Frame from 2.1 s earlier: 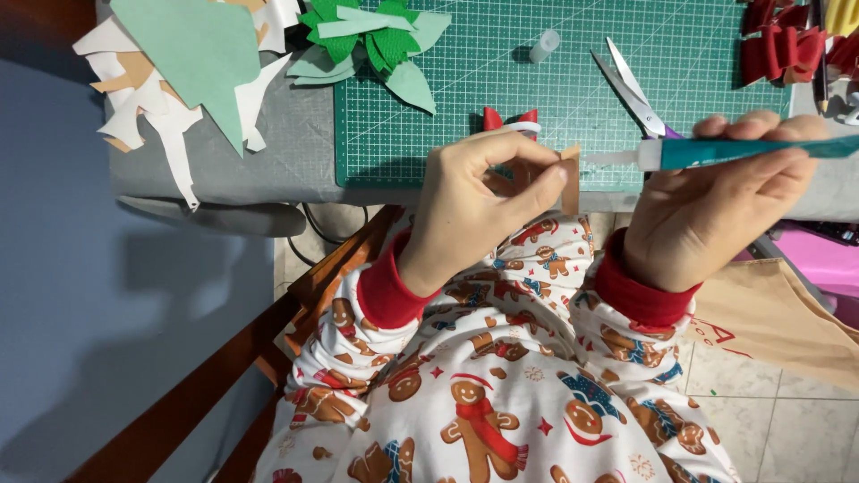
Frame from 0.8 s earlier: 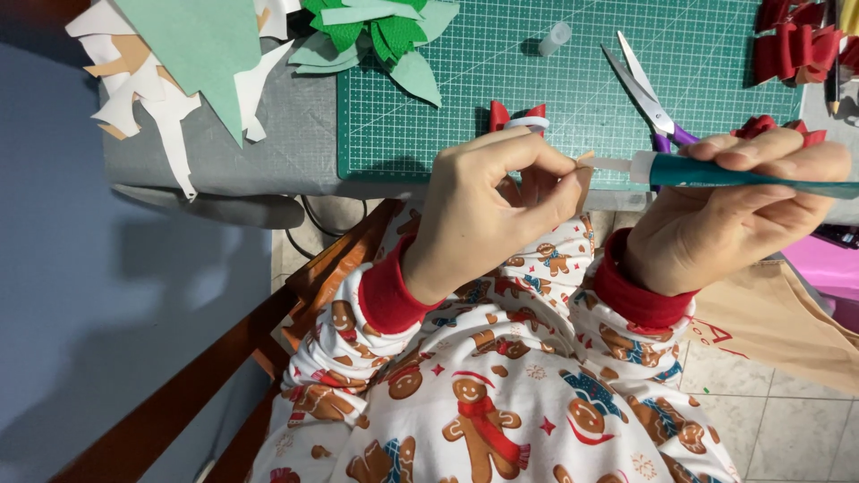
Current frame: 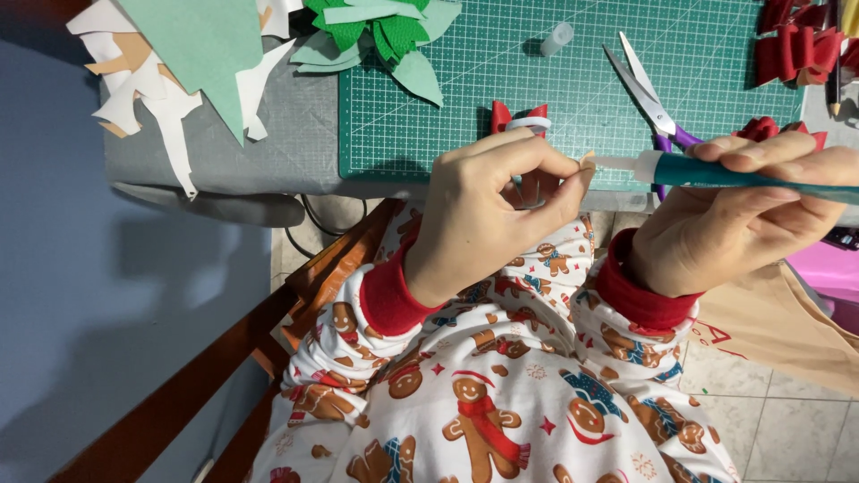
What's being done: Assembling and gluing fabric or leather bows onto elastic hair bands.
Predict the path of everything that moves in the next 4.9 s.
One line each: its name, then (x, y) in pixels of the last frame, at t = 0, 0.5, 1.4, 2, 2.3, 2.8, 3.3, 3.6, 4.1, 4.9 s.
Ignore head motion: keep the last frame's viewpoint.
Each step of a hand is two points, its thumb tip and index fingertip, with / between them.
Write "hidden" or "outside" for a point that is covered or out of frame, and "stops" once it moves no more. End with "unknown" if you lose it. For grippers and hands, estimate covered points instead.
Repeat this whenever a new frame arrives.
teal glue tube: (721, 174) (724, 194) (655, 10) (605, 11) stops
narrow red leather strip with tan back: (585, 177) (582, 181) (518, 175) (535, 166) (549, 168) (584, 167) (592, 128) (605, 132) (614, 136) (648, 215)
red bow with white elastic hair band: (519, 121) (519, 121) (519, 121) (519, 121) (519, 121) (519, 121) (538, 142) (574, 165) (592, 191) (606, 184)
left hand: (585, 175)/(568, 177) (582, 176)/(566, 179) (510, 166)/(505, 166) (526, 157)/(523, 144) (536, 158)/(538, 141) (561, 169)/(566, 136) (520, 153)/(520, 127) (553, 174)/(554, 144) (555, 185)/(570, 165) (561, 191)/(579, 177)
right hand: (776, 197)/(781, 167) (783, 215)/(794, 187) (682, 3)/(680, 3) (606, 23)/outside (635, 112)/(626, 125) (601, 186)/(590, 177) (591, 151)/(602, 134) (586, 164)/(617, 120) (598, 175)/(624, 121) (649, 212)/(665, 213)

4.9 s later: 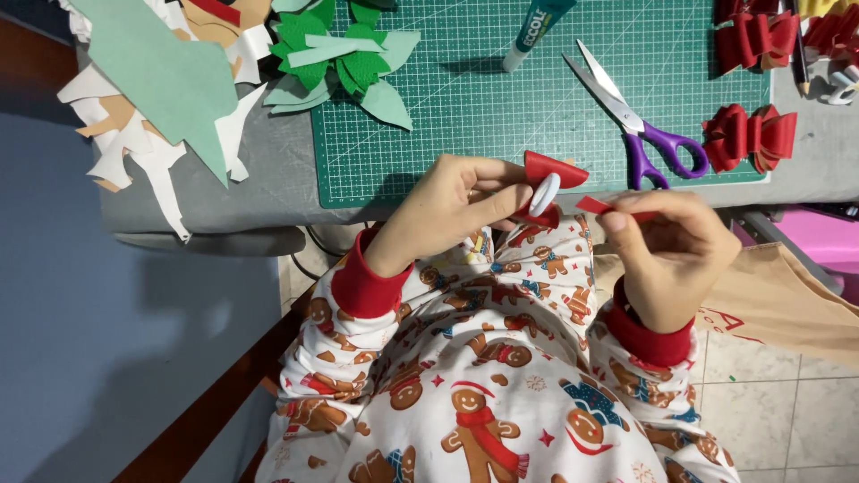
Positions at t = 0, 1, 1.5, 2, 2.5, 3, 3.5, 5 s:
narrow red leather strip with tan back: (615, 211) (595, 209) (598, 213) (598, 205) (601, 203) (584, 185) (566, 165) (546, 296)
red bow with white elastic hair band: (546, 190) (557, 197) (560, 200) (562, 194) (560, 200) (564, 215) (573, 208) (572, 294)
left hand: (525, 196)/(545, 180) (536, 204)/(559, 187) (549, 207)/(561, 188) (547, 198)/(555, 179) (547, 203)/(558, 177) (545, 219)/(562, 193) (554, 210)/(552, 181) (535, 302)/(523, 298)
right hand: (615, 207)/(631, 207) (568, 204)/(618, 194) (569, 206)/(618, 198) (570, 202)/(618, 192) (583, 203)/(623, 186) (573, 214)/(595, 193) (585, 201)/(596, 187) (585, 292)/(595, 285)

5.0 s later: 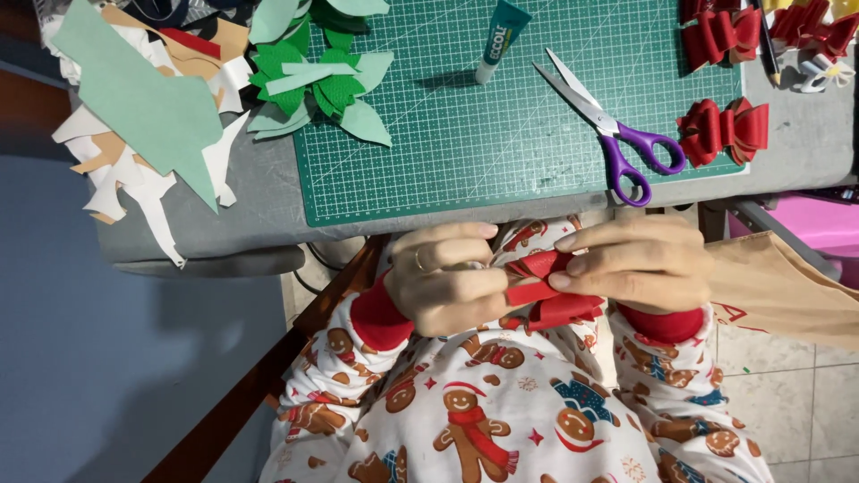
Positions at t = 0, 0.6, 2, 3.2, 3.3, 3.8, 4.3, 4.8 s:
narrow red leather strip with tan back: (529, 291) (552, 283) (538, 227) (516, 186) hidden hidden hidden hidden
red bow with white elastic hair band: (553, 288) (562, 302) (561, 215) (555, 202) (559, 198) (551, 206) (549, 207) (544, 204)
left hand: (518, 298)/(505, 295) (526, 307)/(548, 310) (529, 225)/(526, 218) (543, 240)/(534, 207) (543, 247)/(536, 205) (538, 208)/(526, 184) (541, 200)/(530, 175) (529, 208)/(530, 184)
right hand: (568, 286)/(575, 278) (598, 310)/(584, 290) (555, 213)/(582, 183) (555, 224)/(588, 171) (558, 214)/(587, 175) (556, 208)/(583, 171) (553, 215)/(582, 173) (554, 210)/(590, 170)

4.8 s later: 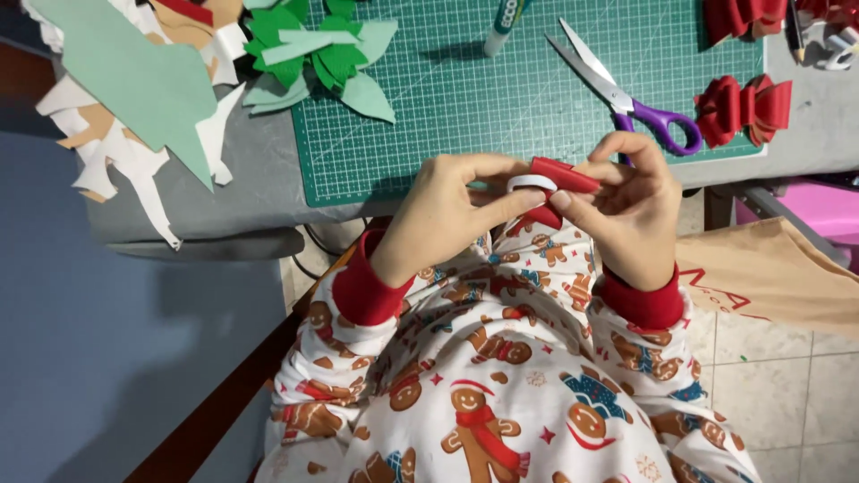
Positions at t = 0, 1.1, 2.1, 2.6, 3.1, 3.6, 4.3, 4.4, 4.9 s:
narrow red leather strip with tan back: hidden (573, 198) (568, 206) (579, 205) (575, 207) (563, 187) (554, 189) (555, 189) (561, 170)
red bow with white elastic hair band: (550, 190) (561, 183) (560, 195) (558, 193) (557, 190) (553, 176) (541, 186) (542, 186) (537, 171)
left hand: (535, 195)/(536, 169) (549, 192)/(551, 171) (550, 205)/(548, 191) (550, 202)/(553, 185) (549, 204)/(548, 190) (543, 189)/(542, 173) (536, 205)/(544, 175) (537, 205)/(546, 175) (534, 182)/(546, 160)
right hand: (560, 197)/(598, 155) (580, 188)/(583, 167) (569, 199)/(622, 167) (578, 197)/(623, 175) (572, 193)/(622, 179) (571, 179)/(615, 170) (566, 183)/(623, 178) (566, 184)/(623, 174) (666, 146)/(678, 119)

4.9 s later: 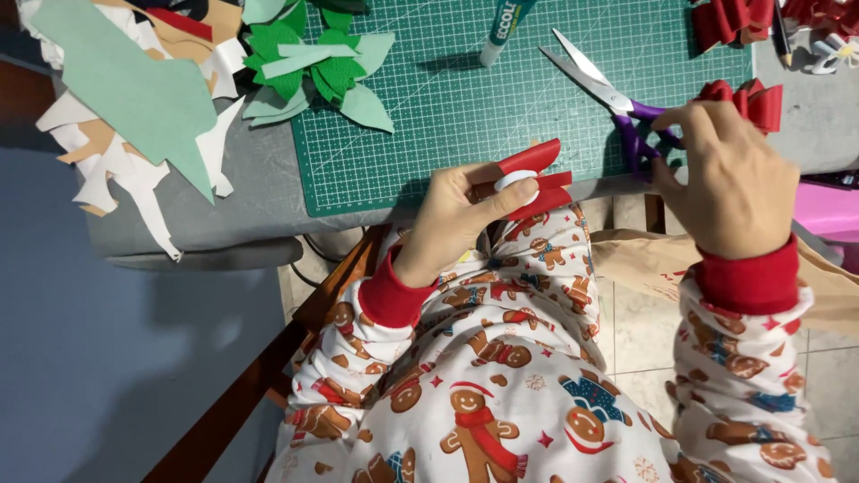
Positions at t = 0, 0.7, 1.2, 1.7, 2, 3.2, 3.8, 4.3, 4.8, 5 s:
narrow red leather strip with tan back: (553, 180) (551, 171) (552, 172) (573, 193) (575, 191) (537, 189) (503, 187) hidden hidden hidden
red bow with white elastic hair band: (530, 181) (528, 175) (529, 175) (546, 188) (547, 186) (524, 185) (490, 184) (500, 197) (512, 194) (510, 197)
purple-handled scissors: (619, 103) (659, 226) (561, 264) (564, 242) (561, 238) (632, 140) (626, 125) stops
left hand: (527, 192)/(539, 170) (523, 184)/(535, 165) (525, 187)/(534, 179) (547, 202)/(555, 188) (549, 198)/(555, 188) (523, 193)/(537, 170) (489, 190)/(501, 163) (502, 206)/(506, 186) (506, 228)/(513, 194) (496, 227)/(507, 210)
right hand: (657, 155)/(667, 129) (605, 271)/(629, 254) (532, 316)/(570, 276) (524, 288)/(553, 252) (522, 288)/(549, 259) (622, 187)/(653, 145) (533, 230)/(529, 196) (520, 204)/(529, 190) (531, 198)/(536, 185) (527, 201)/(532, 188)

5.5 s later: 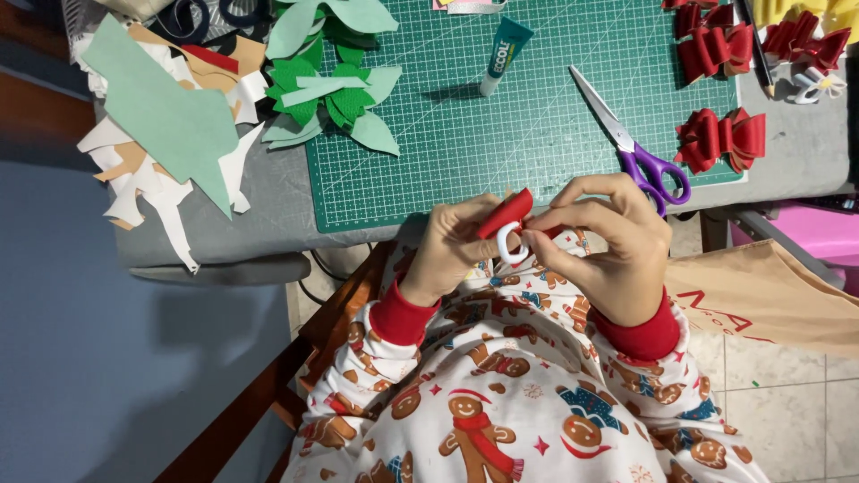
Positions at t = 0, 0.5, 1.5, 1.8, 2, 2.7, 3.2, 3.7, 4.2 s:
teal glue tube: (503, 55) (503, 55) (503, 55) (513, 55) (518, 53) (622, 206) (583, 213) (587, 220) (590, 224)
narrow red leather strip with tan back: (522, 231) (522, 234) (494, 232) (477, 231) (476, 242) (494, 262) (499, 273) (508, 279) (512, 280)
red bow with white elastic hair band: (510, 228) (510, 232) (490, 224) (476, 230) (475, 240) (494, 262) (500, 273) (510, 278) (514, 279)
left hand: (513, 244)/(518, 227) (506, 252)/(514, 219) (489, 240)/(485, 216) (468, 227)/(460, 222) (471, 241)/(454, 236) (492, 256)/(481, 257) (502, 262)/(465, 275) (509, 272)/(475, 277) (510, 273)/(494, 275)
right hand: (533, 234)/(543, 219) (538, 235)/(540, 219) (544, 169)/(550, 154) (508, 72)/(520, 32) (505, 67)/(512, 44) (662, 184)/(643, 188) (610, 198)/(594, 202) (606, 207)/(596, 208) (602, 211)/(598, 207)

